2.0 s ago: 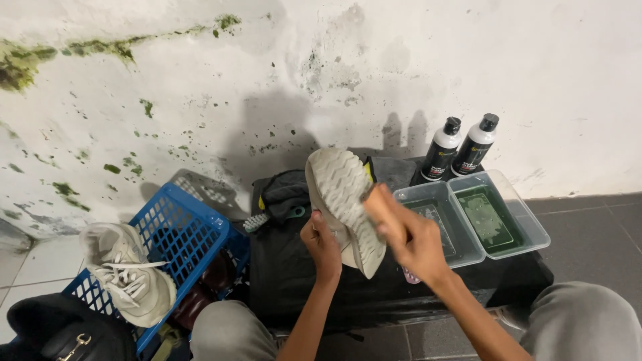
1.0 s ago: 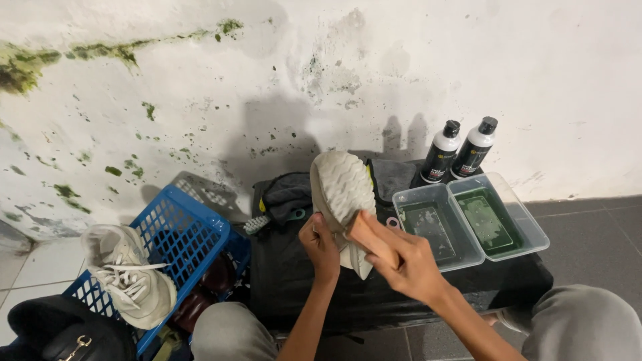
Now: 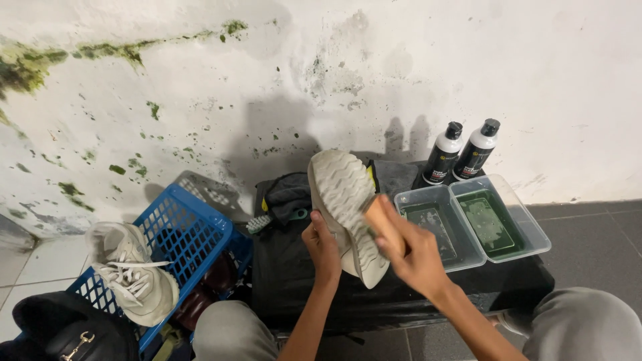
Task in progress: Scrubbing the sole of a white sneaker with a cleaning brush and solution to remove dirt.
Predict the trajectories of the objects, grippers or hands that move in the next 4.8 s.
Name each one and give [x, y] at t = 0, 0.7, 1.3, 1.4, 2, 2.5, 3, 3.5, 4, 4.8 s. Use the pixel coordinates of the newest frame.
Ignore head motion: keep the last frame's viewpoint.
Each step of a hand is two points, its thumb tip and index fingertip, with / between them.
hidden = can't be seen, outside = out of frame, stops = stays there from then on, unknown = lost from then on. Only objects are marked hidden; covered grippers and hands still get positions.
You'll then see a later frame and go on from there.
white sneaker with ridged sole: [347, 215] [345, 215] [341, 214] [343, 213] [342, 217] [346, 211] [344, 199] [346, 202] [349, 222] [359, 219]
wooden cleaning brush: [384, 227] [387, 226] [379, 237] [385, 219] [383, 246] [394, 217] [390, 202] [394, 209] [395, 240] [405, 220]
left hand: [313, 211]/[328, 240] [310, 213]/[325, 241] [308, 218]/[326, 242] [308, 218]/[322, 243] [307, 221]/[336, 230] [309, 212]/[327, 240] [305, 195]/[321, 223] [306, 199]/[321, 226] [306, 208]/[329, 237] [324, 215]/[333, 244]
right hand: [378, 241]/[383, 200] [382, 238]/[379, 204] [372, 253]/[370, 209] [380, 232]/[384, 192] [377, 263]/[375, 217] [393, 229]/[393, 191] [386, 217]/[383, 178] [393, 224]/[391, 183] [388, 257]/[385, 214] [405, 231]/[410, 192]

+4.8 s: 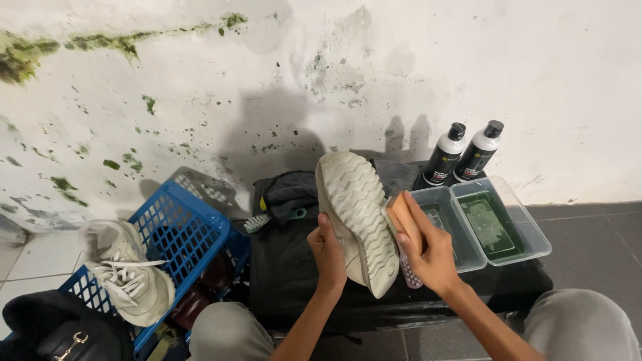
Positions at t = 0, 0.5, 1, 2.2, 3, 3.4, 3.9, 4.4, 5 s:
white sneaker with ridged sole: [357, 221] [344, 213] [343, 216] [355, 219] [356, 214] [356, 216] [349, 216] [360, 223] [350, 214]
wooden cleaning brush: [404, 223] [395, 233] [389, 242] [404, 202] [396, 170] [384, 179] [395, 176] [411, 191] [398, 193]
left hand: [321, 216]/[331, 246] [305, 213]/[328, 234] [307, 216]/[318, 245] [322, 214]/[327, 242] [322, 210]/[327, 238] [324, 213]/[329, 240] [334, 226]/[327, 242] [347, 232]/[339, 230] [339, 221]/[338, 212]
right hand: [405, 233]/[409, 194] [390, 247]/[397, 206] [386, 256]/[387, 215] [402, 217]/[417, 173] [393, 187]/[394, 147] [380, 198]/[377, 159] [394, 194]/[387, 161] [406, 220]/[393, 166] [394, 227]/[388, 163]

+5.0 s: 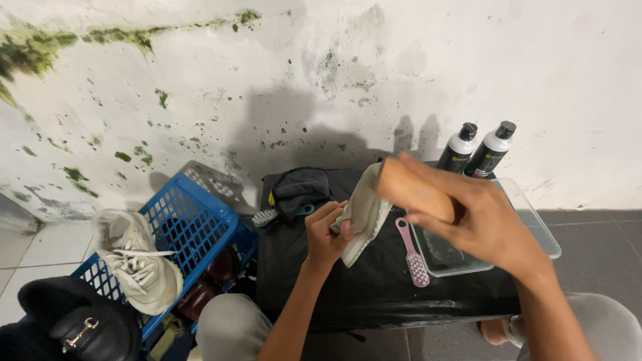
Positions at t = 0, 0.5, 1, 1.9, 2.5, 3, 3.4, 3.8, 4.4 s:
white sneaker with ridged sole: [363, 211] [363, 203] [370, 205] [324, 192] [318, 192] [314, 191] [315, 193] [326, 195] [329, 184]
wooden cleaning brush: [415, 191] [410, 176] [419, 193] [412, 210] [398, 225] [400, 223] [394, 227] [399, 228] [397, 221]
left hand: [352, 217]/[352, 208] [354, 208]/[355, 204] [385, 245]/[357, 209] [322, 187]/[288, 184] [315, 194]/[283, 186] [304, 196]/[279, 193] [317, 193]/[287, 187] [327, 195]/[298, 185] [328, 184]/[295, 171]
right hand: [410, 225]/[406, 160] [406, 205]/[409, 143] [405, 208]/[419, 154] [409, 224]/[415, 184] [395, 240]/[396, 208] [387, 238]/[399, 215] [388, 241]/[390, 208] [393, 241]/[394, 207] [390, 235]/[395, 211]

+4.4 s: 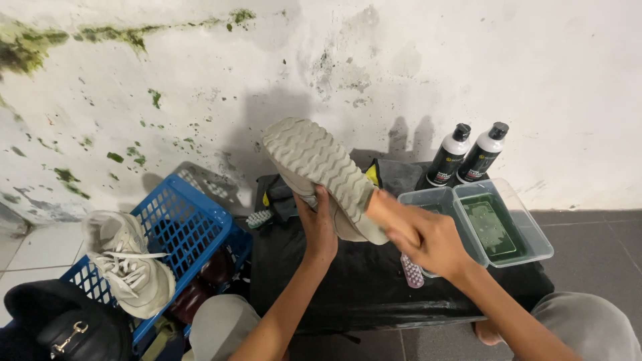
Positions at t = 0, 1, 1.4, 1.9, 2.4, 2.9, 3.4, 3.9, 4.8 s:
wooden cleaning brush: [392, 218] [388, 223] [392, 237] [384, 243] [386, 222] [383, 221] [381, 241] [379, 230] [385, 217]
left hand: [324, 181]/[291, 168] [325, 185]/[300, 169] [315, 181]/[295, 172] [314, 184]/[292, 177] [312, 183]/[291, 175] [316, 184]/[291, 177] [314, 184]/[290, 179] [319, 186]/[294, 178] [307, 182]/[287, 179]
right hand: [385, 232]/[390, 208] [385, 238]/[380, 207] [389, 252]/[382, 226] [384, 263]/[373, 242] [389, 251]/[382, 221] [388, 246]/[384, 219] [386, 266]/[368, 233] [377, 253]/[363, 234] [383, 243]/[385, 230]

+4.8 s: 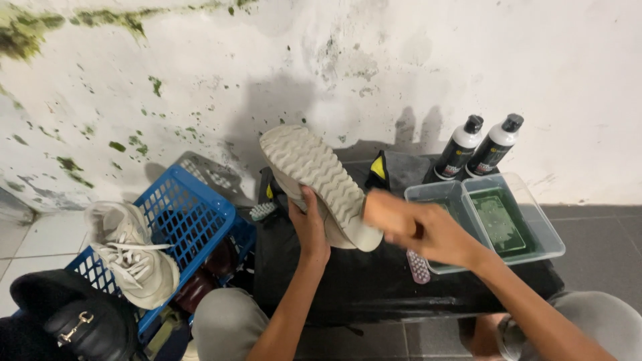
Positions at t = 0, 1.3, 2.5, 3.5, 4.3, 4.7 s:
white sneaker with ridged sole: [320, 188] [314, 192] [314, 190] [325, 188] [342, 196] [350, 194]
wooden cleaning brush: [390, 214] [397, 235] [388, 220] [389, 207] [399, 199] [394, 223]
left hand: [309, 178]/[289, 173] [296, 181]/[282, 180] [295, 184]/[282, 178] [327, 204]/[297, 179] [345, 216]/[315, 187] [360, 220]/[341, 197]
right hand: [387, 240]/[390, 227] [399, 263]/[382, 232] [383, 243]/[382, 205] [388, 221]/[388, 179] [399, 214]/[404, 170] [386, 242]/[391, 194]

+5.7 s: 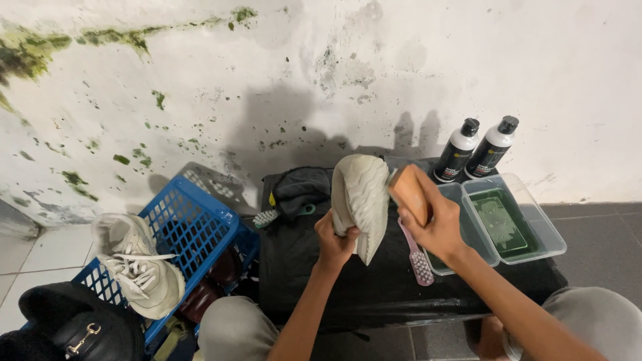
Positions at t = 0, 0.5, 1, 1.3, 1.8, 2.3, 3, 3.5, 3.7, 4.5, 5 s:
white sneaker with ridged sole: [360, 206] [368, 205] [375, 207] [374, 204] [373, 209] [377, 216] [369, 218] [366, 218] [365, 214] [361, 209] [368, 214]
wooden cleaning brush: [408, 195] [416, 192] [422, 199] [421, 187] [420, 184] [444, 178] [433, 187] [445, 191] [443, 180] [433, 182] [412, 191]
left hand: [360, 227]/[355, 218] [369, 228]/[360, 204] [377, 230]/[371, 214] [377, 226]/[370, 209] [382, 226]/[371, 211] [378, 236]/[371, 212] [373, 231]/[369, 210] [374, 228]/[364, 209] [371, 222]/[358, 203] [370, 214]/[357, 202] [360, 215]/[356, 211]
right hand: [405, 210]/[416, 169] [409, 205]/[422, 167] [414, 217]/[424, 168] [414, 204]/[418, 159] [412, 206]/[410, 166] [439, 200]/[431, 156] [428, 218]/[417, 166] [444, 223]/[434, 186] [444, 211]/[428, 162] [432, 209]/[421, 164] [408, 224]/[397, 169]

